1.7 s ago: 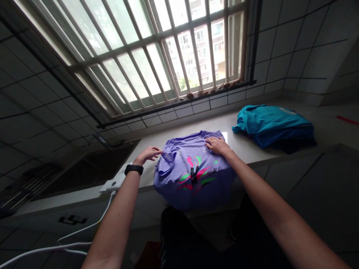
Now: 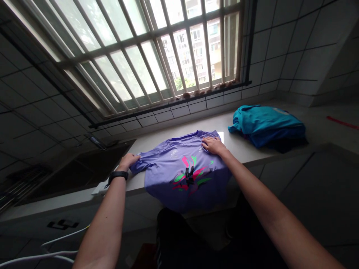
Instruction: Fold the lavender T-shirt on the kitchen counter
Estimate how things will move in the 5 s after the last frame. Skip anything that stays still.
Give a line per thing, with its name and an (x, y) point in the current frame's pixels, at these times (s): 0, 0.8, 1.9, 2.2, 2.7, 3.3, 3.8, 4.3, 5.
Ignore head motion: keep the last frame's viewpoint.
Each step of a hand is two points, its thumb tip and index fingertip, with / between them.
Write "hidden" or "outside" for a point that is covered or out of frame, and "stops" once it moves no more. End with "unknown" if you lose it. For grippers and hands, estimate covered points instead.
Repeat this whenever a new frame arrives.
lavender T-shirt: (188, 170) (188, 170) (188, 169) (188, 166) (182, 164) (191, 167) (192, 165) (189, 160) (192, 170)
right hand: (202, 144)/(200, 142) (203, 140)/(203, 141) (204, 131)/(202, 129) (201, 129)/(199, 128) (205, 132)/(203, 129) (212, 143)/(206, 144) (206, 131)/(200, 130) (222, 155)/(222, 155) (246, 181)/(230, 181)

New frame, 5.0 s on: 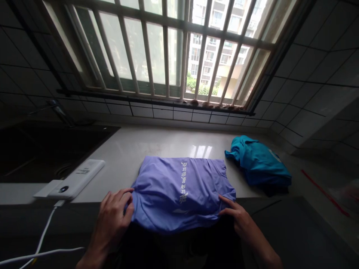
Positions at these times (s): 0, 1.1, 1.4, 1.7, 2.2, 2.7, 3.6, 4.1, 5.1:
lavender T-shirt: (183, 191) (182, 172) (183, 174) (184, 174) (181, 171) (188, 173) (191, 176) (192, 176) (189, 171)
left hand: (135, 202)/(136, 202) (156, 185)/(160, 185) (150, 189)/(153, 192) (161, 182)/(163, 171) (155, 181)/(159, 181) (187, 201)/(186, 199) (153, 207)/(170, 193) (159, 200)/(174, 196) (171, 162)/(172, 153)
right hand: (234, 218)/(219, 214) (213, 182)/(210, 177) (226, 187)/(218, 186) (219, 183)/(216, 177) (215, 169)/(211, 162) unknown

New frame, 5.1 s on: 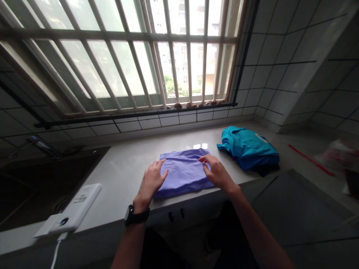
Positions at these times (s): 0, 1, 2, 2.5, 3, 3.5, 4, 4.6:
lavender T-shirt: (185, 173) (181, 182) (188, 170) (191, 165) (163, 170) (130, 172) (125, 165) (129, 167)
left hand: (166, 169)/(165, 159) (177, 190)/(173, 191) (159, 179)/(163, 173) (187, 166)/(184, 157) (155, 177)/(155, 171) (147, 177)/(143, 171) (140, 166)/(141, 165) (180, 161)/(183, 156)
right hand: (204, 164)/(198, 161) (201, 161)/(196, 154) (194, 178)/(188, 173) (206, 163)/(209, 163) (175, 160)/(170, 155) (149, 166)/(145, 166) (146, 179)/(138, 171) (235, 147)/(239, 144)

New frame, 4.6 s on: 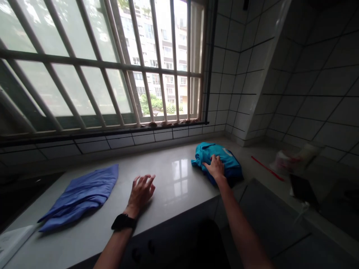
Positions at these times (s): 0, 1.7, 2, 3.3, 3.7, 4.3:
turquoise T-shirt: (214, 157) (163, 175) (155, 181) (163, 187) (155, 191) (156, 191)
left hand: (150, 183)/(154, 176) (144, 186)/(149, 181) (147, 187)/(149, 182) (146, 185)/(149, 185) (127, 181)/(132, 186) (126, 182)/(133, 183)
right hand: (206, 163)/(210, 159) (173, 164)/(173, 163) (161, 174)/(161, 167) unknown

